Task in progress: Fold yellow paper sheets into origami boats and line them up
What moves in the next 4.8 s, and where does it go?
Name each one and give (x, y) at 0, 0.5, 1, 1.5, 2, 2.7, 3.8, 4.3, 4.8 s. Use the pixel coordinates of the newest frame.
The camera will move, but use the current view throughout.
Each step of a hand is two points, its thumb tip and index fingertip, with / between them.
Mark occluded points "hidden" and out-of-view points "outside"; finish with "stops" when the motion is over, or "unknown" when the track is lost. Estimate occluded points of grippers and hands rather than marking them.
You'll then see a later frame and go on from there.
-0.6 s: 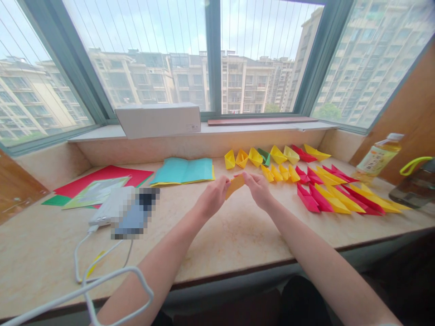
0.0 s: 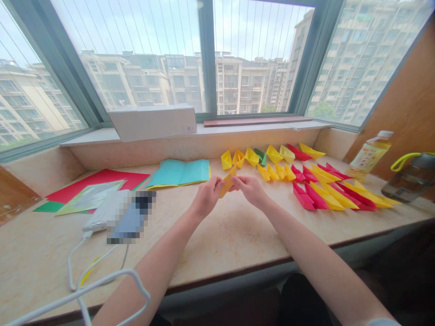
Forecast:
yellow origami boat: (228, 182) (233, 177) (227, 187) (225, 193) (223, 195) (227, 194) (224, 193) stops
left hand: (224, 183)/(224, 186) (226, 184)/(221, 194) (222, 191)/(218, 186) (219, 189)/(216, 193) (218, 189)/(218, 187) (222, 195)/(224, 197) stops
right hand: (234, 176)/(228, 183) (239, 172)/(232, 180) (231, 186)/(230, 183) (233, 191)/(228, 189) (230, 195)/(227, 194) (228, 197)/(226, 196) (227, 192)/(225, 194) (227, 191)/(225, 193) (226, 194)/(228, 197)

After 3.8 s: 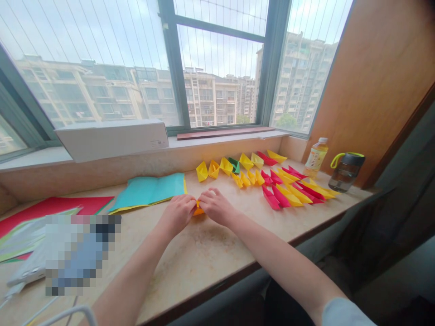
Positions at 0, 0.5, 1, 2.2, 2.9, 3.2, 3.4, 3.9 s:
yellow origami boat: (198, 208) (198, 209) (197, 210) (210, 195) (247, 196) (251, 198) (255, 200) (255, 200)
left hand: (196, 207)/(196, 211) (195, 207)/(196, 213) (196, 208)/(196, 213) (194, 205)/(197, 205) (189, 204)/(191, 207) (188, 203)/(190, 208) (184, 202)/(185, 207) (182, 202)/(183, 207)
right hand: (203, 206)/(201, 208) (203, 206)/(201, 208) (201, 208)/(203, 211) (218, 197)/(218, 199) (255, 194)/(256, 197) (233, 197)/(238, 200) (203, 200)/(203, 202) (181, 201)/(181, 202)

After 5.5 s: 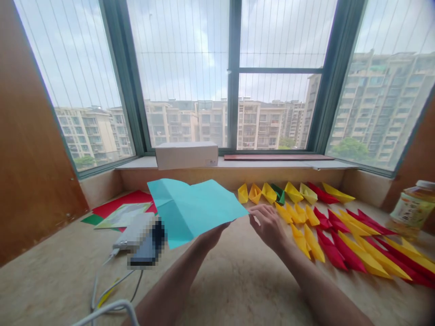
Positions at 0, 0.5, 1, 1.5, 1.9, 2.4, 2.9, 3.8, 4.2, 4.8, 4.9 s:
teal paper sheet: (196, 208) (217, 195) (235, 207) (247, 222) (241, 221) (238, 216) (237, 214) (235, 214) (242, 211) stops
left hand: (231, 221)/(234, 214) (211, 203)/(229, 199) (226, 208)/(225, 203) (230, 215)/(233, 212) (224, 208)/(224, 207) (223, 208)/(223, 207) (217, 200)/(220, 198) (211, 197)/(223, 197) (220, 202)/(230, 201) (229, 210)/(231, 206) (229, 209)/(231, 205)
right hand: (253, 217)/(249, 218) (242, 236)/(237, 235) (248, 225)/(244, 224) (269, 206)/(265, 197) (264, 213)/(259, 209) (262, 215)/(257, 211) (263, 214)/(256, 207) (263, 212)/(260, 200) (265, 209)/(265, 204) (266, 212)/(263, 203) (265, 213)/(261, 205)

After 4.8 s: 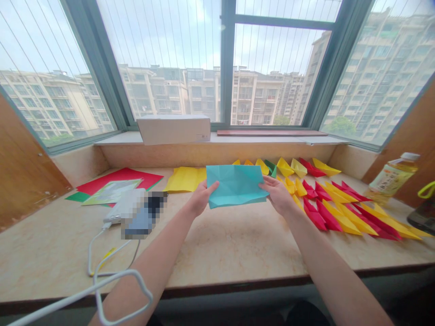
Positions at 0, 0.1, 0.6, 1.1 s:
right hand: (258, 185)/(255, 176) (257, 186)/(253, 178) (254, 188)/(248, 181) (262, 176)/(255, 178)

